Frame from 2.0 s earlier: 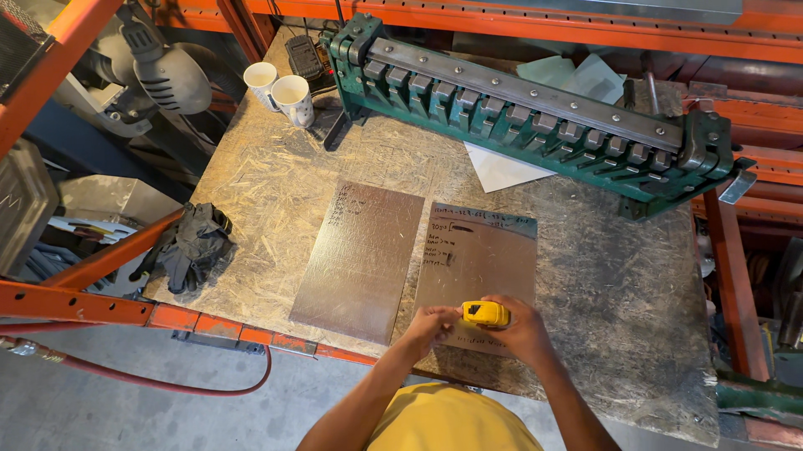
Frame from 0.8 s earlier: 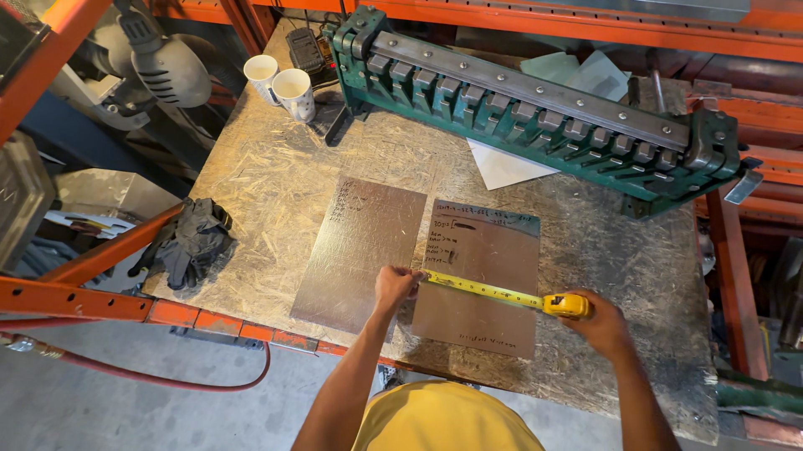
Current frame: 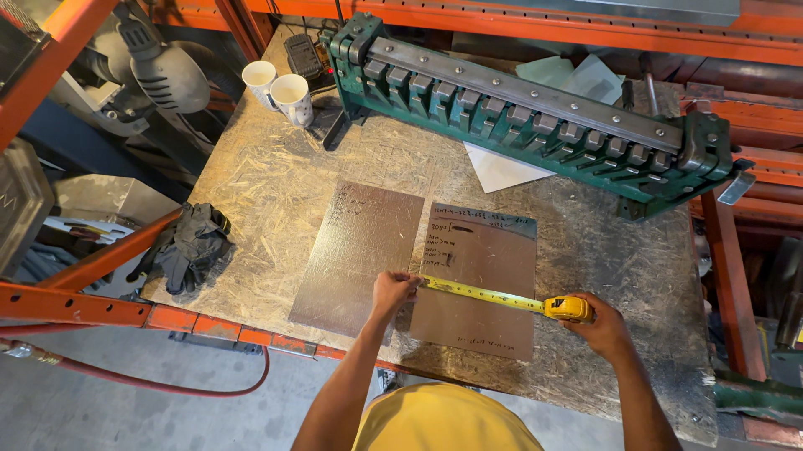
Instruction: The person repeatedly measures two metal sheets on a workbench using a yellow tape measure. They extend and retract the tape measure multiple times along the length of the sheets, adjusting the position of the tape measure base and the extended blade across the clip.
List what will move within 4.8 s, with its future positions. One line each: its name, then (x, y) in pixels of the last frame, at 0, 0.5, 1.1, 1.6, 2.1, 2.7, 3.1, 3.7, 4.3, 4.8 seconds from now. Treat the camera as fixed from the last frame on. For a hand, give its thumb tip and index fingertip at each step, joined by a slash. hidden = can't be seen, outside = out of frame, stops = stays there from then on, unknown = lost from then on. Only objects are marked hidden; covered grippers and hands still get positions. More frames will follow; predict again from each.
yellow tape measure: (567, 308) (523, 298) (485, 308) (487, 303) (482, 301) stops
left hand: (419, 280)/(418, 282) (452, 291)/(447, 297) (459, 316)/(462, 314) (474, 307)/(473, 295) (471, 300)/(470, 294) (451, 308)/(454, 298) (436, 319)/(443, 301) (436, 319)/(442, 302) (437, 317)/(443, 302) (461, 291)/(465, 305)
right hand: (562, 326)/(568, 297) (518, 318)/(524, 286) (484, 323)/(483, 295) (478, 322)/(488, 285) (476, 325)/(487, 278) (497, 322)/(509, 297) (506, 335)/(511, 318) (505, 336)/(510, 318) (505, 329)/(510, 316) (482, 299)/(497, 279)

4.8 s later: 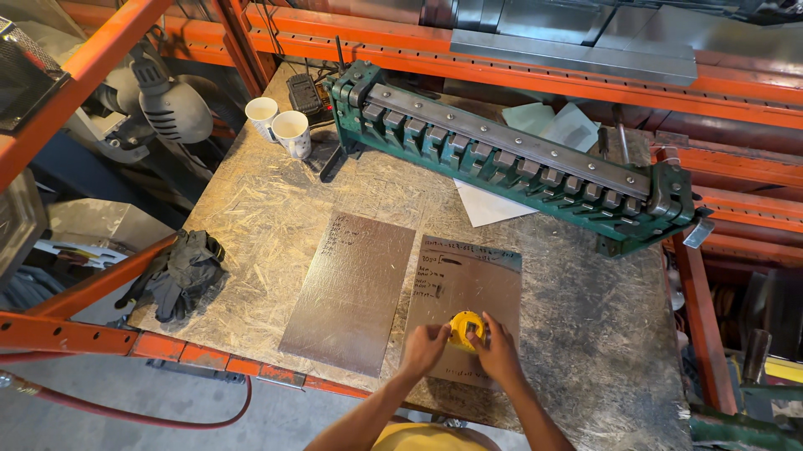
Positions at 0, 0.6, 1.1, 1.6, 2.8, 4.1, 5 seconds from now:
yellow tape measure: (467, 330) (469, 336) (464, 328) (467, 321) (567, 338) (475, 348) (417, 327)
left hand: (450, 324)/(453, 338) (456, 340)/(453, 331) (447, 329)/(446, 326) (438, 319)/(435, 319) (413, 307)/(411, 309) (451, 345)/(453, 344) (348, 326)/(350, 311)
right hand: (470, 332)/(484, 312) (461, 353)/(480, 324) (456, 343)/(464, 315) (459, 338)/(465, 309) (557, 351)/(567, 327) (466, 365)/(471, 337) (406, 343)/(413, 314)

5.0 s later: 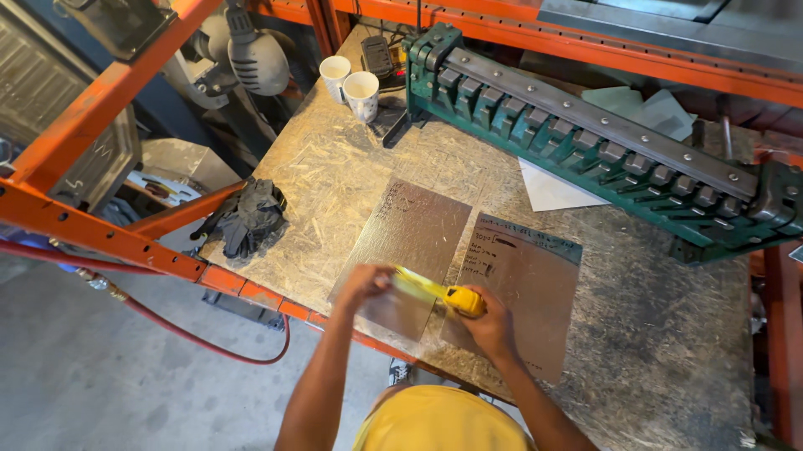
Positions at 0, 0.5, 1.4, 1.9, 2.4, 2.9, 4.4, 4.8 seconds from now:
yellow tape measure: (464, 301) (491, 301) (610, 353) (611, 356) (612, 355) (608, 352) (517, 323) (541, 323)
left hand: (394, 290)/(397, 276) (356, 249)/(355, 252) (357, 244)/(356, 248) (358, 246)/(356, 250) (359, 247)/(356, 249) (356, 246)/(354, 246) (494, 316)/(492, 320) (487, 300)/(483, 306)
right hand: (453, 313)/(464, 286) (477, 315)/(490, 288) (601, 371)/(614, 347) (600, 374)/(614, 345) (603, 375)/(613, 344) (600, 370)/(613, 342) (506, 338)/(518, 309) (531, 338)/(540, 310)

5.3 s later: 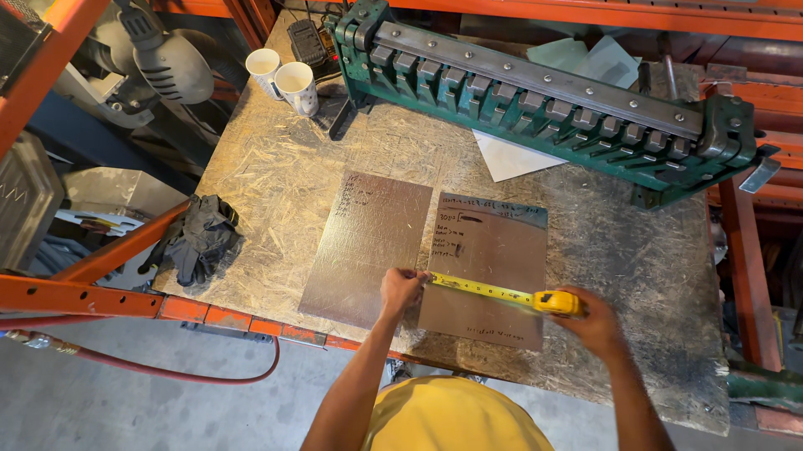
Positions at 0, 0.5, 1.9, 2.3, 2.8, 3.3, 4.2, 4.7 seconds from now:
yellow tape measure: (557, 302) (598, 311) (524, 296) (500, 297) (499, 296) (487, 300) stops
left hand: (425, 274)/(423, 280) (429, 272)/(425, 284) (467, 289)/(463, 295) (473, 300)/(472, 300) (470, 307)/(473, 310) (464, 308)/(464, 321) (442, 307)/(444, 284) (448, 299)/(445, 273)
right hand: (549, 321)/(557, 289) (592, 330)/(600, 300) (519, 314)/(524, 284) (494, 312)/(496, 284) (492, 313)/(505, 277) (485, 326)/(488, 277) (533, 318)/(538, 294) (527, 314)/(543, 288)

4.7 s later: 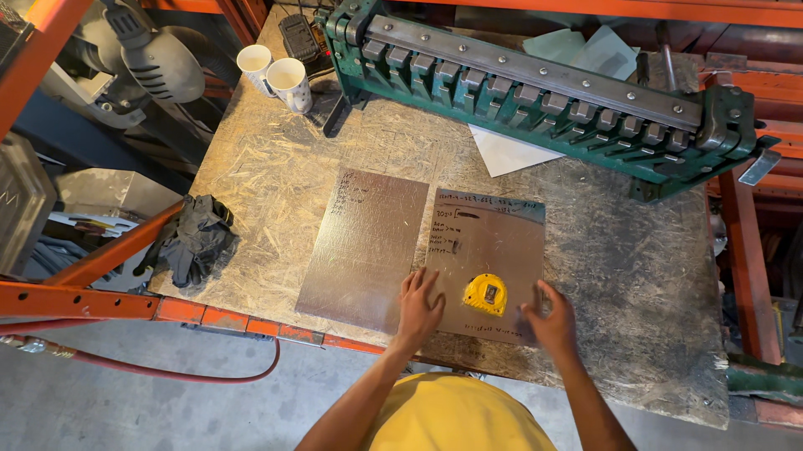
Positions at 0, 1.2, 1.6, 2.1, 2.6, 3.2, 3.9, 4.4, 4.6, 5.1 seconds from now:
yellow tape measure: (486, 294) (480, 296) (477, 296) (477, 296) (476, 294) (477, 300) (472, 297) (475, 291) (499, 291) (576, 308)
left hand: (444, 296)/(440, 271) (432, 272)/(425, 259) (435, 276)/(428, 261) (443, 306)/(445, 281) (449, 315)/(451, 300) (459, 315)/(460, 308) (454, 292)/(453, 297) (435, 288)/(432, 289) (413, 279)/(410, 280) (415, 276)/(411, 283)
right hand: (523, 310)/(539, 284) (524, 307)/(539, 284) (523, 309)/(537, 287) (494, 302)/(504, 281) (475, 306)/(488, 278) (471, 324)/(484, 287) (465, 311)/(465, 280) (472, 311)/(471, 279) (497, 311)/(493, 277) (572, 330)/(575, 297)

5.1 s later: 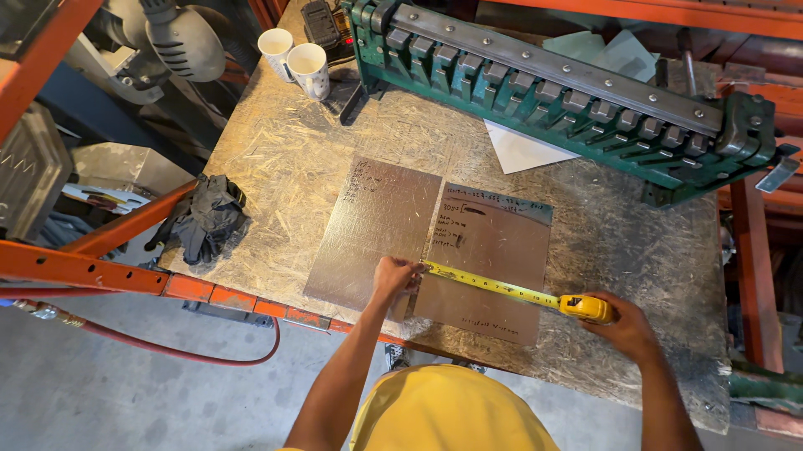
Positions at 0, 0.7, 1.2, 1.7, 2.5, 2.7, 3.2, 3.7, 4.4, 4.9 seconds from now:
yellow tape measure: (585, 307) (588, 305) (588, 305) (587, 305) (506, 304) (495, 309) (486, 309) (488, 299) (597, 315) (594, 314)
left hand: (424, 267)/(420, 273) (428, 267)/(425, 271) (429, 265)/(424, 272) (428, 267)/(426, 273) (469, 302)/(469, 302) (466, 309)/(468, 307) (464, 307)/(464, 306) (361, 265)/(364, 257) (325, 240)/(324, 243) (327, 239)/(325, 242)
right hand: (578, 329)/(583, 296) (585, 324)/(587, 295) (583, 324)/(585, 294) (581, 325)/(585, 295) (502, 324)/(503, 292) (492, 327)/(492, 294) (484, 328)/(484, 297) (482, 318)/(485, 285) (591, 334)/(596, 305) (588, 335)/(592, 308)

